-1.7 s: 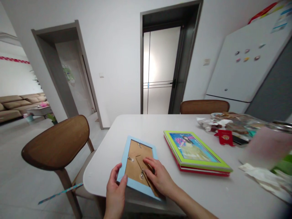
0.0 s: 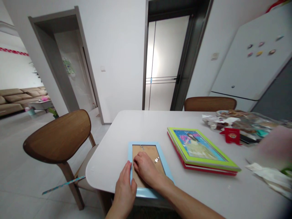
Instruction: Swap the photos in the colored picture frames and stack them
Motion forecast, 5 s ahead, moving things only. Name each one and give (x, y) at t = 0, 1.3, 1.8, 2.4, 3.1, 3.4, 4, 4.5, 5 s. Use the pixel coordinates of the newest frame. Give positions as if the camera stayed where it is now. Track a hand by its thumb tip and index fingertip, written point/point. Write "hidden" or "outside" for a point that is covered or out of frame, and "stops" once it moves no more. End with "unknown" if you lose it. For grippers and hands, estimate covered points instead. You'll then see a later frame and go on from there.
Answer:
light blue picture frame: (148, 169) (151, 167) (152, 167) (155, 165) (153, 169) stops
brown backing board with stand: (148, 167) (148, 162) (119, 165) (110, 167) stops
pink portrait photo with cream paper backing: hidden hidden (151, 164) (153, 162) (122, 160) (128, 167) (127, 162) (147, 158) (154, 163)
left hand: (131, 181)/(131, 164) (137, 174)/(132, 161) (107, 164)/(107, 166) (127, 171)/(124, 158) (113, 166)/(105, 157) (113, 176)/(110, 170) (125, 185)/(130, 166) (136, 167)/(135, 159) (148, 190)/(148, 173)
right hand: (135, 163)/(135, 166) (156, 170)/(150, 161) (163, 164)/(162, 155) (168, 160)/(167, 147) (167, 165)/(166, 154) (168, 166)/(165, 157) (138, 157)/(140, 143) (158, 153)/(153, 146) (161, 153)/(155, 147)

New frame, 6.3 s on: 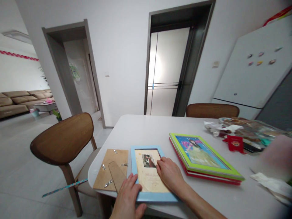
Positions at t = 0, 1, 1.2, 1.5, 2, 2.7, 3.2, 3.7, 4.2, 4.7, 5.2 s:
light blue picture frame: (152, 172) (152, 172) (152, 172) (152, 172) (154, 170) (153, 169) (152, 170) (150, 171) (150, 171) (149, 170) (151, 165)
brown backing board with stand: (112, 170) (112, 170) (132, 165) (152, 168) (153, 169) (152, 169) (151, 169) (150, 168) (150, 169) (149, 169) (151, 164)
pink portrait photo with cream paper backing: (151, 170) (154, 164) (154, 164) hidden hidden hidden hidden hidden hidden hidden hidden
left hand: (142, 206)/(142, 190) (108, 188)/(105, 172) (129, 185)/(124, 170) (150, 192)/(147, 175) (152, 204)/(150, 192) (150, 202)/(149, 189) (148, 201)/(148, 185) (149, 201)/(148, 182) (148, 202)/(147, 187) (147, 204)/(146, 181) (147, 189)/(145, 184)
right hand: (158, 164)/(159, 167) (120, 187)/(115, 175) (146, 184)/(139, 172) (169, 185)/(161, 174) (167, 171)/(162, 166) (165, 165)/(161, 167) (158, 194)/(151, 189) (143, 172)/(140, 173) (141, 164)/(139, 165) (144, 149)/(145, 150) (164, 146)/(162, 145)

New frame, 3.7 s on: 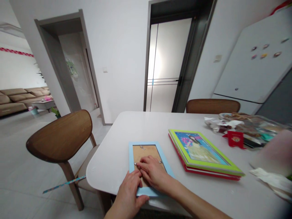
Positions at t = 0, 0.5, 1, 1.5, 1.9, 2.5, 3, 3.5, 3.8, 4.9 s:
light blue picture frame: (149, 168) (149, 168) (148, 167) (149, 162) (177, 143) (205, 143) (163, 134) (141, 128) stops
brown backing board with stand: (149, 165) (149, 166) (148, 166) (148, 160) (164, 142) hidden hidden hidden hidden hidden
pink portrait photo with cream paper backing: hidden hidden hidden hidden (182, 141) (206, 142) (163, 133) (141, 127) stops
stack of green and red picture frames: (201, 151) (201, 151) (201, 151) (201, 151) (201, 151) (201, 151) (163, 144) (141, 136) (142, 133) (142, 133)
left hand: (147, 198)/(146, 178) (147, 199)/(146, 184) (145, 200)/(144, 177) (146, 186)/(143, 181) (176, 154)/(164, 144) (194, 162)/(186, 148) (151, 153)/(148, 140) (130, 144)/(127, 135) (131, 135)/(122, 127) (131, 126)/(139, 144)
right hand: (142, 169)/(138, 170) (140, 160)/(137, 162) (143, 146)/(144, 147) (164, 143)/(161, 142) (183, 148)/(176, 141) (221, 145)/(212, 143) (178, 140)/(172, 135) unknown

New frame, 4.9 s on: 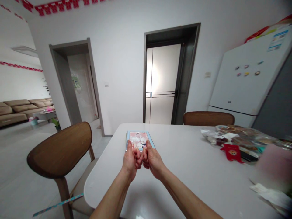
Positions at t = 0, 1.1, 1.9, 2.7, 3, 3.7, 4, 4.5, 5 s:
light blue picture frame: (139, 141) (164, 196) (153, 198) (153, 198) (153, 199) (152, 200) (153, 200) stops
brown backing board with stand: hidden (164, 194) (156, 196) (155, 195) (154, 195) (151, 195) (152, 194) (146, 188) (112, 190)
right hand: (145, 142)/(144, 157) (184, 184)/(175, 172) (169, 193)/(165, 187) (138, 188)/(137, 189) (149, 171)/(148, 173) (157, 217)/(147, 205) outside/(147, 207) (152, 197)/(145, 185) (169, 187)/(166, 172)

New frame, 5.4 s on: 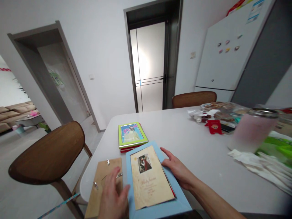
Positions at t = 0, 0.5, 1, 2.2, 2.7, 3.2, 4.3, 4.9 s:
light blue picture frame: (151, 178) (154, 176) (157, 178) (150, 179) stops
brown backing board with stand: (106, 186) (106, 186) (106, 186) (106, 186) (106, 186) (106, 186) (106, 183) (147, 176)
pink portrait photo with cream paper backing: (150, 176) (131, 172) (127, 181) (156, 173) (153, 174) (152, 175) (152, 174) hidden
left hand: (123, 184)/(119, 169) (128, 181)/(123, 167) (114, 201)/(112, 190) (136, 188)/(129, 173) (147, 204)/(148, 188) (146, 203)/(148, 187) (96, 207)/(97, 193) (145, 202)/(146, 188)
right hand: (162, 162)/(160, 149) (164, 162)/(161, 149) (167, 164)/(164, 157) (159, 157)/(157, 148) (155, 159)/(153, 153) (155, 160)/(151, 157) outside/(107, 192) (170, 193)/(159, 181)

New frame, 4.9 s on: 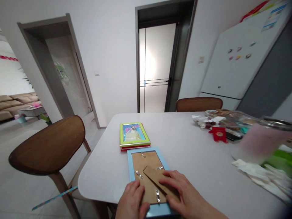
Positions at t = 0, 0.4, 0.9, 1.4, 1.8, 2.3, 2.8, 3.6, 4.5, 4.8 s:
light blue picture frame: (151, 179) (150, 178) (153, 178) (152, 179) (150, 179) (150, 179) (152, 178) (151, 178) (154, 183) (165, 172)
brown backing board with stand: (150, 177) (150, 176) (152, 175) (151, 176) (149, 177) (149, 176) (151, 175) (150, 177) (153, 180) (164, 170)
left hand: (144, 203)/(145, 189) outside/(148, 193) (154, 218)/(148, 193) outside/(148, 195) outside/(149, 200) outside/(149, 203) outside/(148, 200) outside/(146, 200) outside/(153, 205) (164, 210)/(158, 203)
right hand: (170, 196)/(160, 183) (165, 181)/(158, 174) (164, 170)/(160, 171) (151, 158)/(147, 156) (143, 153)/(143, 156) (139, 171)/(139, 174) (137, 177)/(140, 182) (155, 197)/(152, 202) (165, 179)/(159, 170) (176, 175)/(168, 169)

